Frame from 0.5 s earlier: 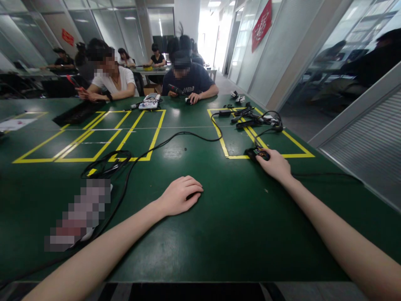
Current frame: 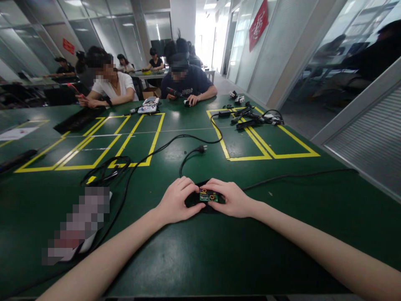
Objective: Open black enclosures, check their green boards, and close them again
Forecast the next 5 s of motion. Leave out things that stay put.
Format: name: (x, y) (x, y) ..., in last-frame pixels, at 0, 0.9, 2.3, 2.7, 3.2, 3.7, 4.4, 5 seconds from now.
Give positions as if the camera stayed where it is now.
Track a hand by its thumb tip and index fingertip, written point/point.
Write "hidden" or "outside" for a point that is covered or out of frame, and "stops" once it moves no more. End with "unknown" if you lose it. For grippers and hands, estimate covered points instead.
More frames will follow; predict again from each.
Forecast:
green circuit board with black power cord: (209, 196) (206, 192) (204, 189) (205, 188) (204, 186) (206, 199) (204, 193) (204, 193)
black enclosure base shell: (209, 205) (207, 206) (207, 200) (207, 200) (207, 200) (207, 200) (205, 196) (205, 195)
black enclosure lid shell: (199, 186) (204, 180) (203, 177) (200, 175) stops
left hand: (203, 202)/(200, 193) (195, 193)/(196, 191) (193, 189)/(194, 188) (192, 188)/(194, 188) (192, 187)/(193, 187) (192, 198)/(195, 199) (192, 191)/(194, 193) (191, 192)/(193, 195)
right hand: (209, 203)/(199, 193) (214, 198)/(203, 180) (215, 189)/(208, 179) (221, 187)/(220, 189) (221, 185)/(220, 187) (222, 196)/(222, 198) (218, 198)/(216, 193) (217, 190)/(215, 193)

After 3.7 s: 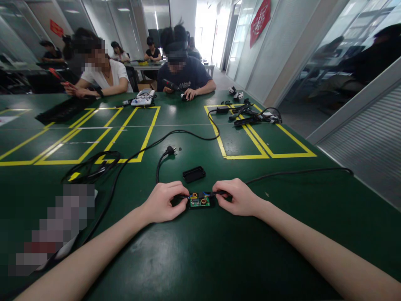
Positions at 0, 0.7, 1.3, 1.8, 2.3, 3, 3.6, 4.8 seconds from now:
black enclosure base shell: (202, 206) (199, 198) (199, 197) (199, 197) (200, 198) stops
black enclosure lid shell: (194, 174) (194, 174) (194, 174) (194, 174) (195, 176) (198, 181) (197, 184) (199, 192)
left hand: (185, 199)/(188, 200) (185, 192)/(188, 194) (184, 192)/(186, 196) (183, 191)/(187, 194) (192, 197)/(191, 184) (191, 202)/(190, 187) (190, 202)/(183, 189) (193, 202)/(191, 189)
right hand: (216, 197)/(216, 199) (213, 199)/(211, 193) (212, 190)/(209, 193) (211, 190)/(210, 193) (209, 185)/(199, 180) (210, 185)/(208, 176) (209, 185)/(204, 177) (208, 203)/(199, 191)

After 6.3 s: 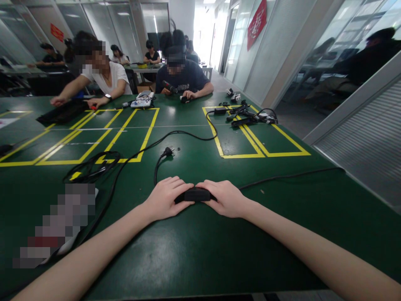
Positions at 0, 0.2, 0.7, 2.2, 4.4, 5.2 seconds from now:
black enclosure base shell: (197, 198) (197, 199) (196, 196) (196, 197) (270, 150) (269, 153)
black enclosure lid shell: (197, 192) (197, 193) (194, 189) (196, 189) (270, 145) (276, 148)
left hand: (194, 201)/(195, 189) (195, 202)/(195, 189) (195, 198)/(190, 189) (192, 193)/(189, 192) (190, 196)/(194, 192) (190, 196)/(194, 192)
right hand: (201, 199)/(195, 190) (200, 201)/(194, 188) (200, 196)/(192, 184) (200, 204)/(187, 189) (264, 152)/(270, 144) (279, 146)/(282, 140)

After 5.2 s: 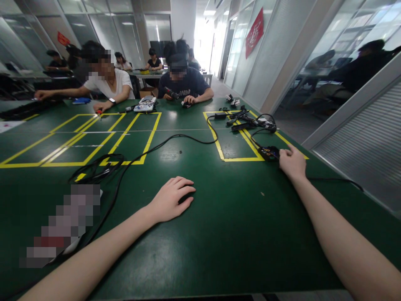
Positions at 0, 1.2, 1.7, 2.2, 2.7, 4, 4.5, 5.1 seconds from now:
green circuit board with black power cord: (269, 154) (263, 153) (203, 194) (198, 202) (198, 198) (197, 189) (197, 188) (199, 200)
black enclosure base shell: (269, 156) (262, 156) (202, 203) (199, 216) (199, 213) (199, 202) stops
black enclosure lid shell: (276, 152) (255, 153) (195, 187) (196, 192) (195, 184) (196, 177) stops
left hand: (192, 198)/(196, 194) (192, 198)/(197, 194) (194, 201)/(200, 184) (199, 212)/(193, 200) (198, 207)/(195, 191) (187, 187)/(190, 186) (185, 185)/(188, 187) (197, 216)/(188, 201)
right hand: (278, 150)/(281, 145) (258, 156)/(262, 151) (205, 202)/(197, 191) (201, 208)/(192, 197) (200, 205)/(192, 192) (204, 192)/(196, 183) (210, 187)/(211, 188) (212, 197)/(212, 199)

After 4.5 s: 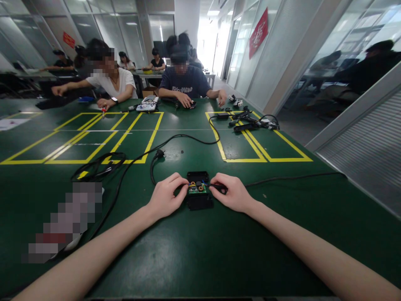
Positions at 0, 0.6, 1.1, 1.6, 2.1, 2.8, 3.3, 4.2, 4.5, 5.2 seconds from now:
green circuit board with black power cord: (198, 188) (200, 200) (198, 195) (198, 193) (197, 193) (198, 194) (198, 194) (197, 198) hidden hidden
black enclosure lid shell: (198, 176) (198, 176) (198, 176) (198, 176) (198, 177) (197, 181) (198, 182) (197, 190) (195, 191) (199, 191)
left hand: (186, 185)/(189, 187) (197, 216)/(189, 202) (192, 202)/(188, 194) (192, 201)/(186, 197) (195, 198)/(188, 187) (195, 200)/(189, 192) (194, 200)/(188, 191) (193, 201)/(182, 200) (193, 201)/(191, 189) (194, 198)/(194, 192)
right hand: (211, 188)/(213, 189) (214, 198)/(213, 200) (211, 194)/(207, 193) (211, 192)/(207, 194) (209, 181)/(203, 173) (209, 183)/(203, 183) (206, 183)/(200, 176) (210, 196)/(207, 190) (208, 201)/(206, 196) (205, 201)/(198, 191)

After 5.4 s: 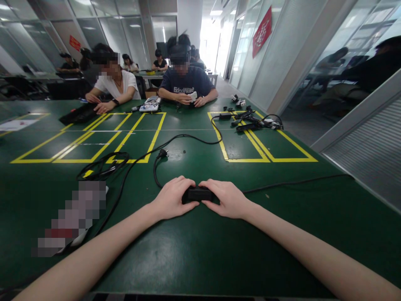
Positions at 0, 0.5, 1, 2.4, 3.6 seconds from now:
left hand: (196, 201)/(194, 191) (199, 200)/(193, 196) (201, 201)/(198, 192) (199, 197)/(197, 192) (196, 199)/(203, 181)

